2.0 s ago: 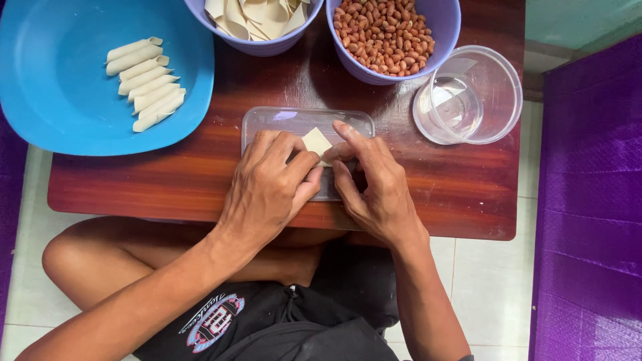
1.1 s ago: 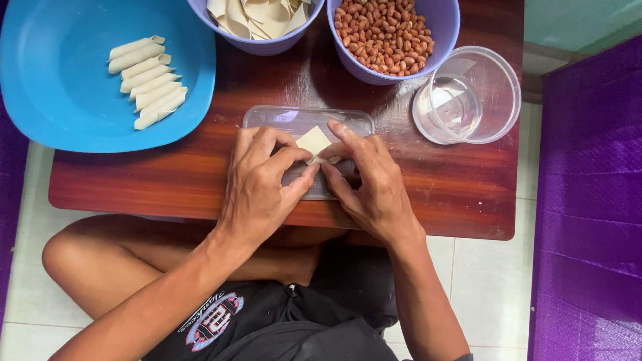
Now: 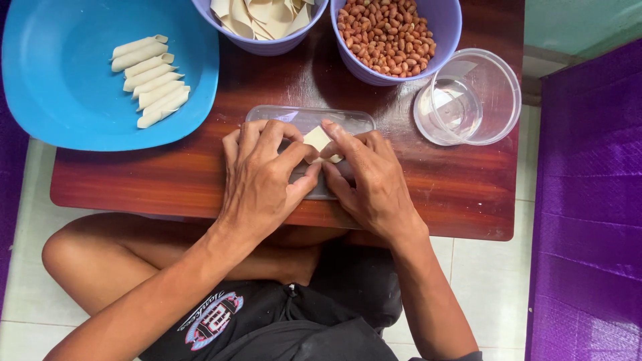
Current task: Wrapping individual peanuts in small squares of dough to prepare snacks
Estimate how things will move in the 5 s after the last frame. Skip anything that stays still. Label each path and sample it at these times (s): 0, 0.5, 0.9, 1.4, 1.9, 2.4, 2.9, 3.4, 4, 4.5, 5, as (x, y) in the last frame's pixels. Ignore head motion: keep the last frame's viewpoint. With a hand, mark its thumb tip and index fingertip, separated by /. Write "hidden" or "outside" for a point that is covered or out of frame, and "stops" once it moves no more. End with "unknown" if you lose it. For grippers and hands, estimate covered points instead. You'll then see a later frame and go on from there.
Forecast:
small square dough wrapper: (319, 143) (319, 144) (318, 143) (318, 144) (321, 144) (322, 146) (316, 145) (319, 157) (320, 143) stops
left hand: (317, 164)/(312, 157) (315, 154)/(309, 154) (316, 162)/(312, 149) (314, 159)/(306, 143) (315, 163)/(312, 138) (312, 167)/(316, 154) (320, 173)/(319, 164) (300, 177)/(302, 173) (319, 169)/(315, 170) (313, 164)/(309, 164) (308, 164)/(305, 166)
right hand: (327, 163)/(329, 122) (327, 161)/(327, 126) (325, 157)/(321, 114) (323, 154)/(324, 111) (325, 158)/(327, 116) (346, 151)/(330, 120) (328, 162)/(321, 123) (317, 168)/(308, 126) (326, 166)/(328, 123) (330, 168)/(329, 126) (324, 164)/(322, 115)

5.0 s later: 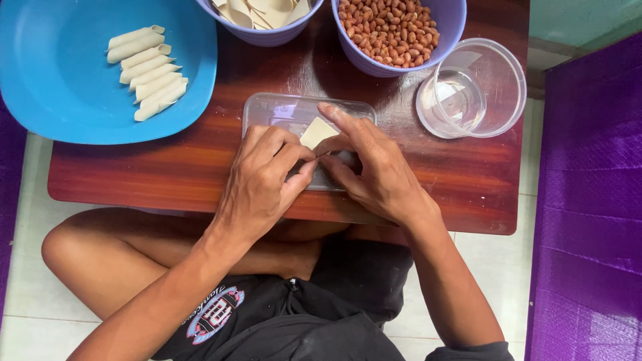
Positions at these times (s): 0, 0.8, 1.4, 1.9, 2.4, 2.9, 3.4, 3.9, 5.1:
left hand: (310, 158)/(307, 160) (311, 155)/(314, 154) (311, 158)/(310, 161) (311, 162)/(312, 162) (313, 155)/(306, 157) (320, 152)/(311, 153) stops
right hand: (326, 158)/(324, 107) (330, 156)/(330, 104) (330, 155)/(327, 110) (330, 156)/(329, 107) (343, 146)/(341, 103) (328, 157)/(336, 113) (325, 152)/(332, 107) (325, 148)/(330, 107) (330, 153)/(316, 104)

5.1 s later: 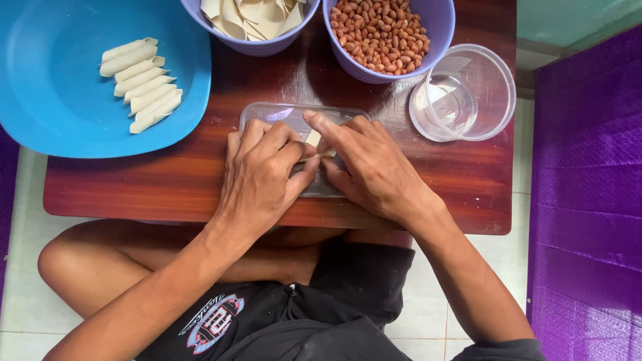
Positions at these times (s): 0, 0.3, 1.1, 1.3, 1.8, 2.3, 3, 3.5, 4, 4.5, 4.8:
small square dough wrapper: (314, 141) (313, 141) (314, 140) (313, 141) (316, 140) (317, 139) (319, 139) (316, 138) (319, 137) (318, 135) (302, 137)
left hand: (317, 160)/(305, 156) (316, 157)/(306, 155) (317, 161)/(308, 154) (315, 160)/(308, 155) (316, 152)/(311, 152) (317, 151)/(308, 149) (311, 150)/(307, 144) (313, 147)/(309, 144) (311, 145)/(306, 147) (308, 142)/(303, 144) (296, 157)/(293, 155)
right hand: (325, 160)/(311, 113) (325, 158)/(307, 111) (321, 160)/(304, 105) (323, 156)/(302, 105) (328, 159)/(300, 95) (324, 153)/(310, 102) (340, 142)/(332, 98) (328, 148)/(317, 113) (323, 142)/(312, 103) (317, 140)/(308, 94) (316, 136)/(300, 94)

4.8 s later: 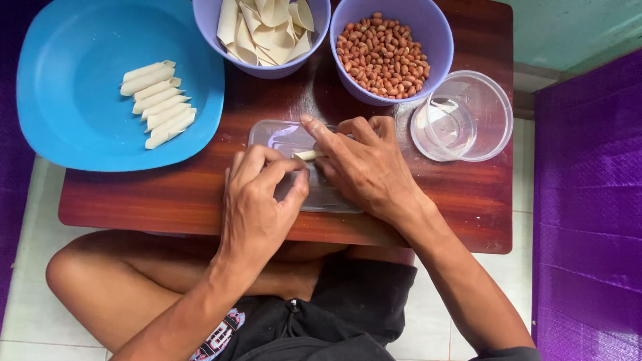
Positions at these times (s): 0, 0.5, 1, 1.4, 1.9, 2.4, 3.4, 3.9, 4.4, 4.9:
small square dough wrapper: (310, 155) (310, 154) (299, 164) (321, 168) (330, 166) (429, 152) (426, 144) (425, 144) (367, 177) (342, 192)
left hand: (304, 174)/(301, 173) (310, 167)/(322, 165) (301, 164)/(308, 174) (326, 165)/(326, 177) (332, 164)/(332, 178) (437, 151)/(428, 163) (429, 143)/(420, 156) (428, 142)/(422, 155) (367, 177)/(367, 183) (344, 189)/(347, 202)
right hand: (323, 155)/(309, 115) (321, 154)/(336, 117) (332, 176)/(377, 138) (358, 171)/(380, 152) (383, 166)/(366, 193) (464, 167)/(483, 151) (426, 154)/(457, 152) (456, 174)/(492, 146) (406, 213)/(404, 178) (370, 214)/(352, 186)

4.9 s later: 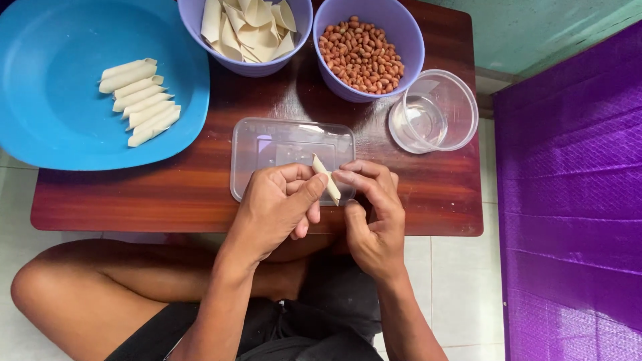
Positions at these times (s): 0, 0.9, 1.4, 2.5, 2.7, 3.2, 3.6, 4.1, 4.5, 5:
small square dough wrapper: (326, 178) (324, 175) (319, 175) (202, 160) (121, 116) (86, 37) (129, 59) (130, 60) (128, 60) (125, 54)
left hand: (328, 175)/(330, 189) (325, 168)/(326, 187) (316, 167)/(317, 188) (202, 154)/(210, 168) (121, 108)/(135, 125) (80, 34)/(95, 48) (111, 53)/(128, 65) (110, 53)/(126, 67) (110, 51)/(125, 65) (107, 54)/(118, 61)
right hand: (352, 198)/(335, 172) (363, 202)/(365, 164) (375, 205)/(378, 173) (235, 179)/(249, 117) (164, 141)/(153, 63) (147, 76)/outside (150, 76)/(124, 6) stops

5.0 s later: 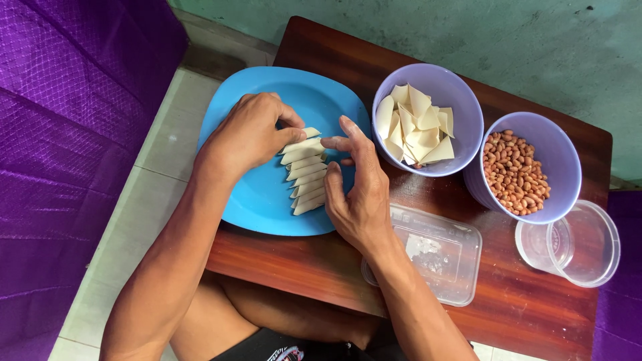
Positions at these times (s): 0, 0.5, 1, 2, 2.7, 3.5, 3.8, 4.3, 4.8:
small square dough wrapper: (307, 132) (308, 131) (299, 120) (461, 273) (446, 274) stops
left hand: (294, 131)/(299, 136) (294, 132)/(298, 138) (295, 128)/(286, 127) (455, 276)/(443, 263) (436, 283)/(434, 275) (438, 287)/(438, 277) (437, 285)/(437, 278) (438, 284)/(441, 274) (437, 280)/(434, 276)
right hand: (338, 164)/(344, 118) (337, 164)/(344, 116) (338, 166)/(346, 120) (465, 287)/(521, 281) (444, 287)/(472, 254) (444, 290)/(482, 258) (445, 288)/(482, 259) (441, 281)/(477, 268) (442, 284)/(480, 251)

